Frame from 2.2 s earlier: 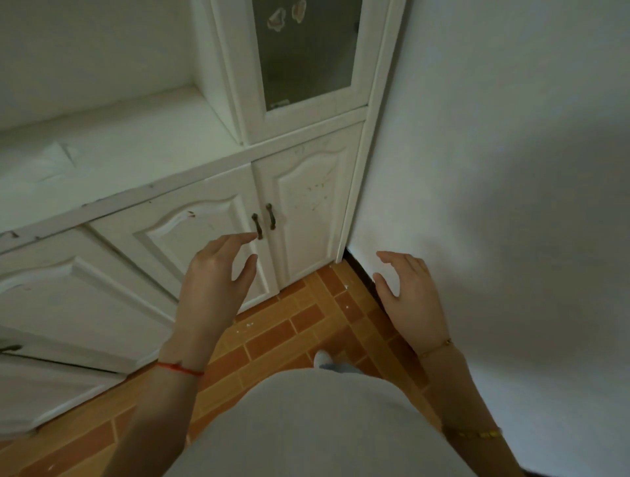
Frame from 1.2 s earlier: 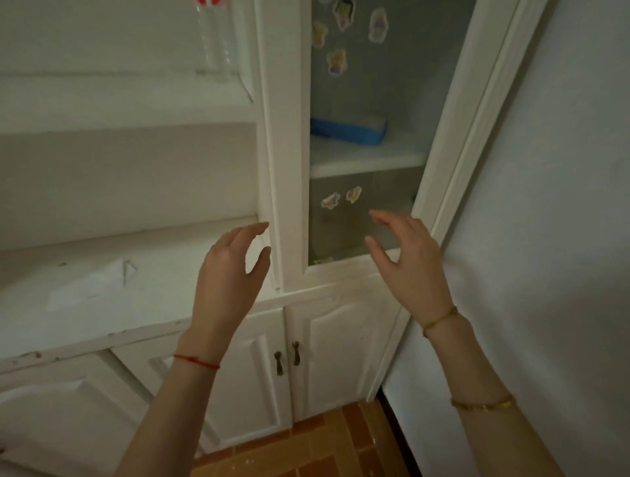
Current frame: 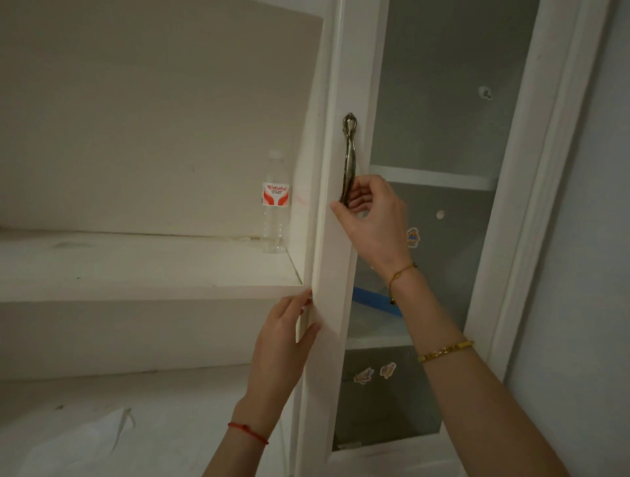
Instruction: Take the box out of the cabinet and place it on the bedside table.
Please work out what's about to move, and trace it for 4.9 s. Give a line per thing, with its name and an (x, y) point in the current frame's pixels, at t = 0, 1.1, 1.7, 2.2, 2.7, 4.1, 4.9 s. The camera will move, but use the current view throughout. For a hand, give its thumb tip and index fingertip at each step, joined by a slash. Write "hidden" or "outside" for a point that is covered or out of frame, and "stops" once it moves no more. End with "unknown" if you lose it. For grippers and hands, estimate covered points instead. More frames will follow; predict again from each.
white cabinet door with glass panel: (428, 221) (556, 267) outside outside (557, 312) stops
blue and white Anker box: (375, 300) (375, 300) (375, 300) (375, 300) (375, 300) (374, 293) (387, 307)
left hand: (319, 323)/(311, 287) outside/(536, 426) outside outside outside (346, 281)/(324, 275) (349, 300)/(331, 289)
right hand: (331, 203)/(347, 189) (589, 332)/outside outside outside outside (399, 315)/(408, 291) (426, 336)/(432, 303)

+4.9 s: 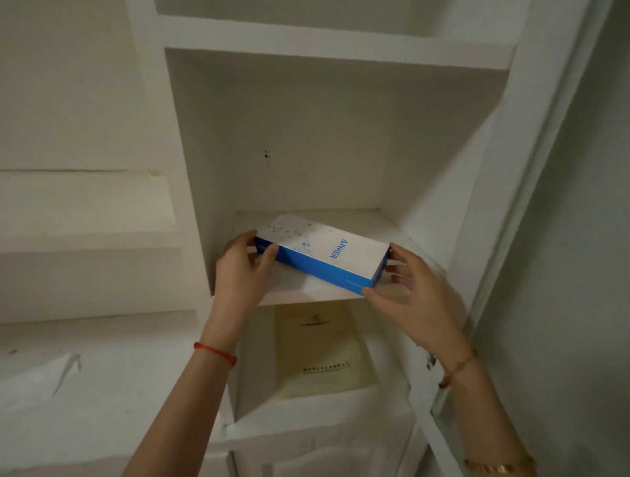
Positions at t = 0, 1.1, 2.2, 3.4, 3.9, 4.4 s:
blue and white Anker box: (321, 253) outside hidden hidden hidden hidden
left hand: (273, 244)/(256, 230) outside unknown
right hand: (362, 291)/(383, 246) outside/(403, 458) unknown

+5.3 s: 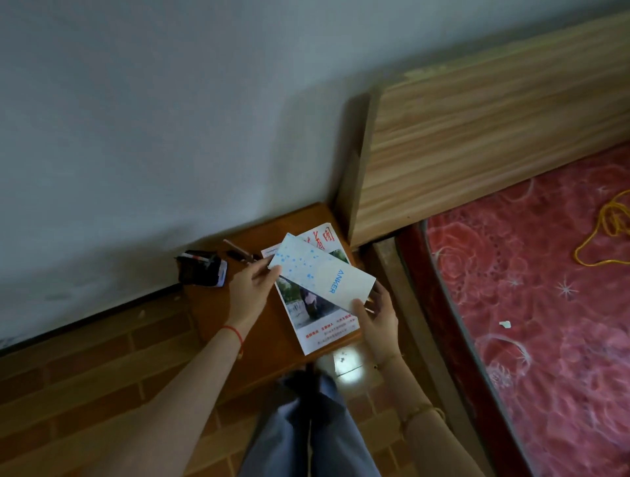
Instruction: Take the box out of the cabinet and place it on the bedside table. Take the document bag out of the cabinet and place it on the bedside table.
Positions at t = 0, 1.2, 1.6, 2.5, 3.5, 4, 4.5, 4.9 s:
left hand: (278, 269)/(272, 257) (269, 275)/(264, 254) (256, 343)/(253, 303) outside unknown
right hand: (354, 302)/(372, 283) (376, 297)/(381, 276) (444, 365)/(446, 332) outside unknown

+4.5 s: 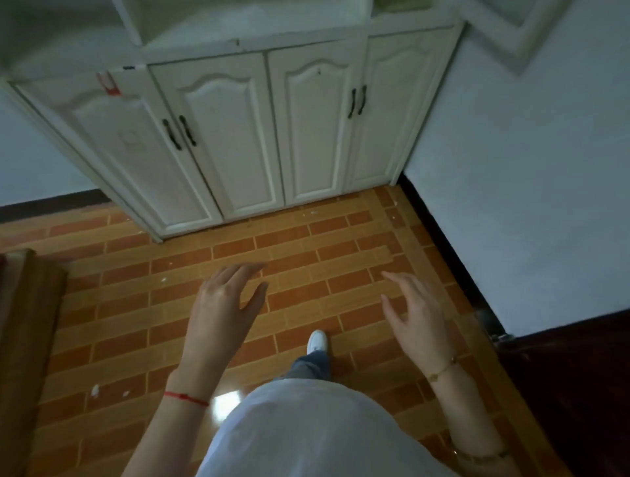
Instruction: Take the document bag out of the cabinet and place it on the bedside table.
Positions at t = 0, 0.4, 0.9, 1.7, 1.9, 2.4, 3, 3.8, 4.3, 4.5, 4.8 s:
pale yellow document bag: (402, 5) (402, 5) (402, 5) (402, 5) (402, 5) outside (392, 10) (404, 28) stops
left hand: (263, 290)/(262, 269) (326, 162)/(326, 147) (396, 94)/(396, 83) (406, 28)/(405, 19) (405, 3)/outside outside (388, 8)/(381, 12) (400, 23)/(392, 20) (403, 26)/(394, 27) (405, 26)/(397, 27) (411, 31)/(404, 30)
right hand: (383, 299)/(382, 277) (417, 181)/(419, 166) (469, 109)/(469, 101) (457, 34)/(456, 28) (449, 10)/(448, 2) outside outside (434, 19)/(436, 18) (434, 24)/(434, 23) (436, 23)/(437, 19) (442, 26)/(441, 21)

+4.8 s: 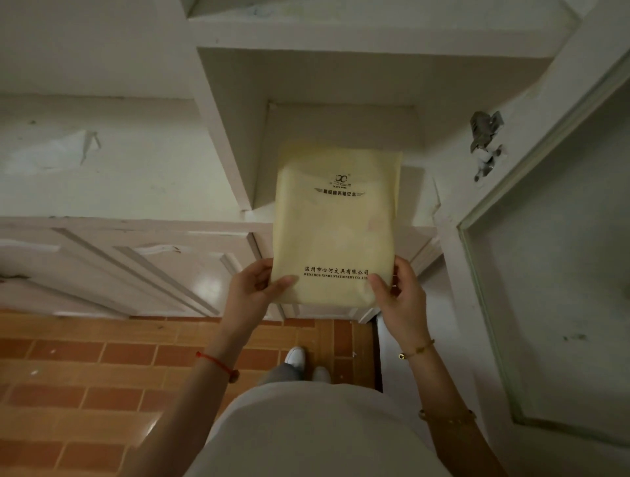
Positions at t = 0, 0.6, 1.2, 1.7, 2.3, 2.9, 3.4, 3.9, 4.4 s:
pale yellow document bag: (337, 226) (241, 286) outside outside outside hidden hidden hidden hidden
left hand: (292, 280)/(288, 266) (202, 382)/(195, 362) outside outside outside unknown
right hand: (371, 276)/(380, 259) (292, 339)/(298, 312) outside outside outside unknown

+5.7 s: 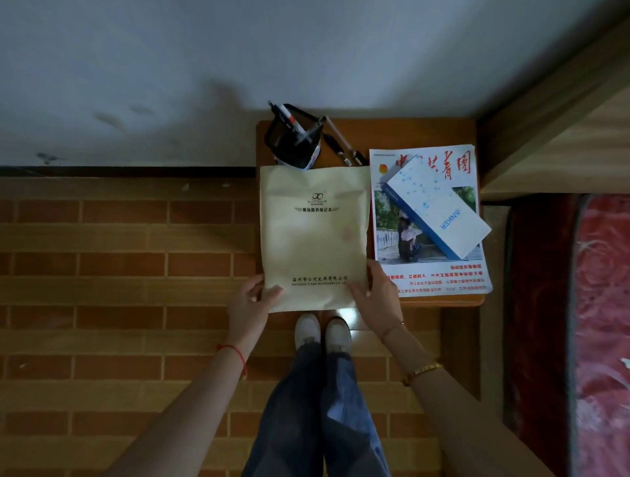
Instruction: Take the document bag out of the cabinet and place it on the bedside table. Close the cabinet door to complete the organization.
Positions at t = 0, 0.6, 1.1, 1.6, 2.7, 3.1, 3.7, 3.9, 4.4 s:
left hand: (281, 289)/(271, 277) (280, 279)/(272, 264) (279, 279)/(268, 265) (254, 279)/(243, 251) unknown
right hand: (351, 282)/(360, 263) (347, 275)/(363, 260) (348, 276)/(362, 260) (387, 271)/(398, 249) unknown

